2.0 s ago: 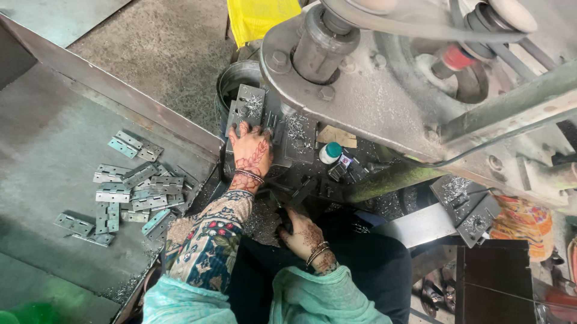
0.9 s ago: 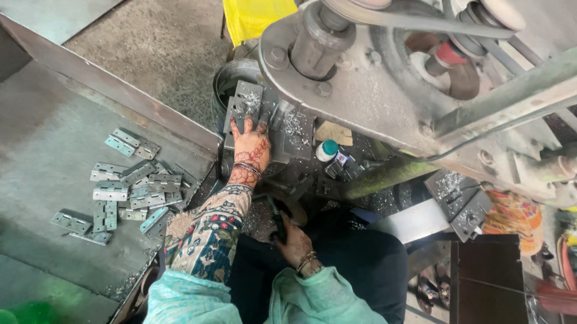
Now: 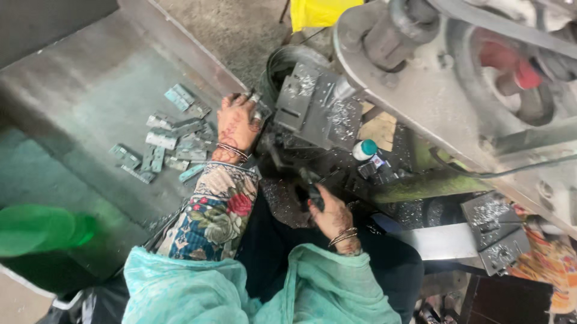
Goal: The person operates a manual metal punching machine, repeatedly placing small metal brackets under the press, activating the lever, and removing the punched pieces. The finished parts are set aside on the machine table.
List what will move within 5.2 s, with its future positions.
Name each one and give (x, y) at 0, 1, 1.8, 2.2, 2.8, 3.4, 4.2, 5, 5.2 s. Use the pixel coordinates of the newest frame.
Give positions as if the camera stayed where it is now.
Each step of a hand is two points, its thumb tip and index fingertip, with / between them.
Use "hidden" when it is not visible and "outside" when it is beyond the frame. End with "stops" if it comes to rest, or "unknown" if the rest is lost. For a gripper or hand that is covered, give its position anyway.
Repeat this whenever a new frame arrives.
steel hinge: (195, 176) (184, 168) (316, 133) (312, 114) (316, 103) (320, 98) (320, 98) (317, 136) (316, 139)
left hand: (257, 119)/(259, 98) (191, 172)/(184, 154) (305, 146)/(318, 130) (306, 129)/(307, 116) (305, 115)/(312, 105) (311, 118)/(316, 102) (313, 120)/(317, 102) (305, 142)/(310, 131) (309, 141)/(315, 131)
right hand: (310, 206)/(318, 185) (308, 200)/(314, 181) (304, 201)/(311, 180) (301, 205)/(314, 180) (299, 211)/(311, 188) (301, 209)/(314, 184) (299, 214)/(311, 189) (309, 194)/(321, 173) (325, 167)/(339, 148)

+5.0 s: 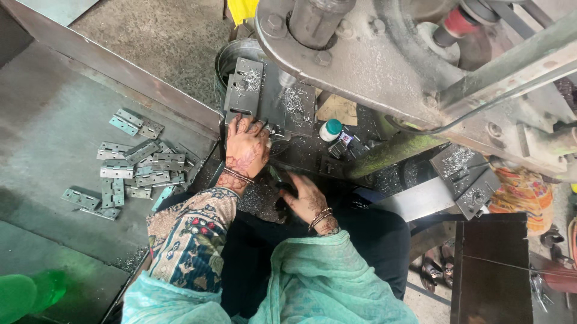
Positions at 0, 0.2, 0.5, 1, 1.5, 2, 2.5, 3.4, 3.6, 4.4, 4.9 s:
black machine lever handle: (287, 188) (280, 184) (280, 184) (281, 190) (279, 202) (277, 204) (276, 207) (272, 193) (274, 193) (281, 193) (279, 193)
steel hinge: (275, 133) (274, 137) (272, 122) (271, 110) (269, 106) (267, 98) (268, 89) (160, 193) (164, 187) stops
steel hinge: (163, 198) (163, 198) (163, 198) (163, 198) (163, 198) (163, 198) (163, 198) (143, 192) (139, 191) (261, 125) (267, 120)
left hand: (265, 142)/(267, 130) (268, 140)/(271, 129) (252, 126)/(255, 103) (264, 123)/(267, 111) (263, 121)/(265, 111) (261, 116)/(265, 103) (271, 114)/(270, 99) (166, 204)/(159, 189) (163, 199)/(148, 188) (267, 146)/(274, 126) (263, 136)/(260, 127)
right hand: (283, 191)/(291, 168) (292, 161)/(300, 140) (283, 140)/(283, 123) (280, 206)/(285, 177) (275, 218)/(283, 188) (274, 219)/(283, 190) (273, 220)/(283, 189) (278, 197)/(281, 175) (279, 197)/(282, 176) (277, 199)/(279, 176) (274, 202)/(278, 177)

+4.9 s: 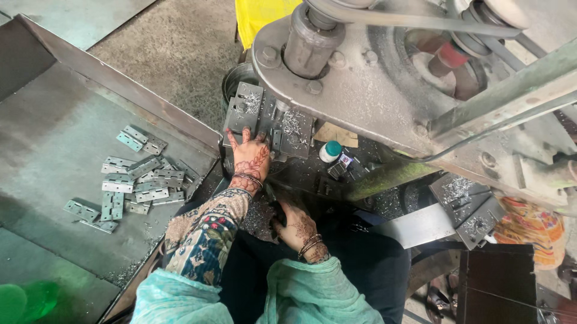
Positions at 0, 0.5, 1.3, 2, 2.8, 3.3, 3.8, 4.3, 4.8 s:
steel hinge: (271, 140) (272, 119) (271, 121) (273, 115) (267, 129) (266, 153) (284, 146) (272, 133) (272, 127)
left hand: (268, 155)/(265, 146) (269, 138)/(271, 127) (263, 134)/(266, 127) (272, 137)/(274, 123) (264, 147)/(266, 134) (261, 165)/(266, 155) (265, 149)/(268, 133) (269, 150)/(265, 141) (269, 138)/(269, 132)
right hand: (274, 221)/(279, 196) (275, 226)/(284, 199) (278, 226)/(287, 199) (280, 227)/(287, 201) (275, 229)/(283, 203) (276, 227)/(285, 202) (294, 161)/(299, 149) (279, 194)/(282, 173) (278, 230)/(287, 201)

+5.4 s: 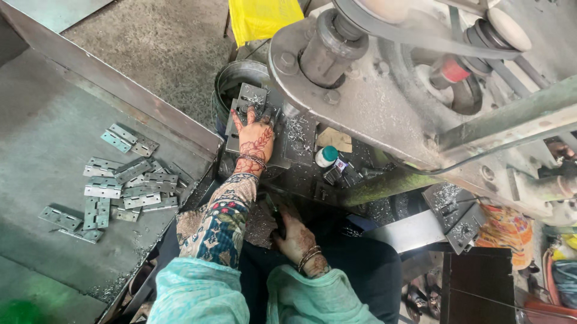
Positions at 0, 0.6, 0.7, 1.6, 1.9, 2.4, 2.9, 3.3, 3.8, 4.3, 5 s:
black machine lever handle: (279, 223) (279, 219) (276, 230) (270, 232) (273, 214) (273, 216) (273, 216) (276, 216) (275, 218) (270, 230) (276, 223)
steel hinge: (272, 121) (270, 121) (271, 122) (272, 116) (190, 139) hidden hidden hidden hidden hidden hidden
steel hinge: (161, 179) (161, 179) (161, 179) (161, 179) (160, 177) (158, 175) (161, 160) (246, 122) (264, 134) (263, 128) (270, 118)
left hand: (268, 130)/(270, 123) (264, 137)/(269, 124) (265, 138)/(269, 123) (270, 138)/(270, 121) (195, 153)/(195, 137) (163, 191)/(167, 175) (163, 166)/(167, 150) (246, 133)/(248, 113) (263, 149)/(260, 133) (258, 140)/(263, 129) (264, 136)/(267, 124)
right hand: (274, 237)/(282, 208) (274, 232)/(282, 206) (271, 237)/(280, 209) (264, 246)/(276, 217) (273, 228)/(278, 202) (273, 225)/(277, 199) (269, 226)/(274, 200) (269, 226)/(275, 200) (268, 227)/(275, 201) (264, 244)/(275, 213) (271, 233)/(280, 206)

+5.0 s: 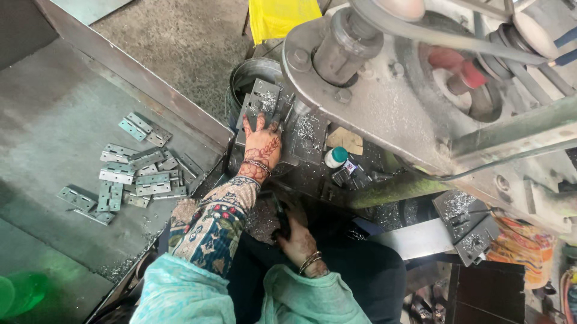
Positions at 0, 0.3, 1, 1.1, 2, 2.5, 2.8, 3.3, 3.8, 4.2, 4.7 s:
black machine lever handle: (283, 224) (277, 231) (281, 221) (280, 220) (281, 210) (283, 207) (282, 223) (279, 220) (280, 229) (280, 225) (281, 224)
steel hinge: (283, 119) (282, 112) (272, 151) (271, 153) (292, 151) (275, 143) (278, 133) (278, 123) (280, 127) (279, 121) (282, 115)
left hand: (275, 137)/(279, 125) (278, 133)/(282, 121) (264, 165)/(267, 157) (263, 170)/(268, 158) (265, 147)/(274, 132) (272, 160)/(274, 141) (273, 147)/(277, 134) (270, 138)/(273, 130) (272, 141)/(275, 130) (275, 144)/(275, 137) (279, 142)/(280, 132)
right hand: (278, 234)/(287, 208) (272, 239)/(283, 212) (275, 233)/(283, 204) (274, 233)/(283, 205) (297, 166)/(304, 151) (281, 208)/(288, 184) (277, 238)/(285, 209) (275, 235)/(284, 208) (273, 241)/(284, 212) (275, 235)/(284, 209) (277, 236)/(285, 209)

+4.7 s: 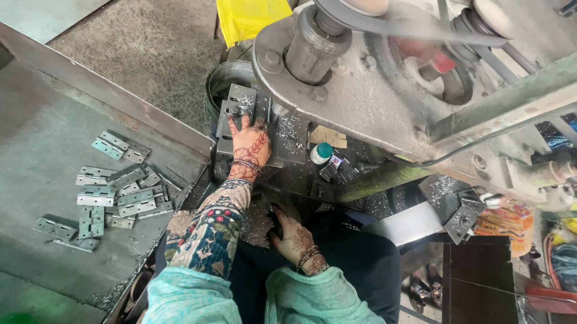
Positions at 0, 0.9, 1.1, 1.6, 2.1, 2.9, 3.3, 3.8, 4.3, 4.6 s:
black machine lever handle: (275, 224) (272, 214) (274, 215) (274, 217) (272, 218) (268, 220) (268, 220) (269, 227) (267, 238) (273, 217)
steel hinge: (264, 115) (129, 193) hidden hidden hidden hidden hidden hidden hidden hidden
steel hinge: hidden hidden (134, 187) (123, 184) (225, 114) (259, 131) (260, 125) (258, 123) (262, 123) (259, 112)
left hand: (264, 142)/(265, 132) (140, 205)/(141, 191) (148, 202)/(151, 183) (133, 193)/(134, 185) (234, 136)/(237, 119) (255, 144)/(252, 141) (257, 139)/(253, 135) (254, 140)/(256, 127) (253, 136)/(256, 129) (257, 136)/(260, 121)
right hand: (271, 237)/(277, 209) (267, 225)/(270, 200) (268, 225)/(271, 201) (268, 227)/(271, 202) (267, 230)/(272, 202) (264, 231)/(269, 204) (265, 232)/(270, 205) (265, 241)/(273, 209) (261, 248)/(270, 219) (271, 230)/(274, 204)

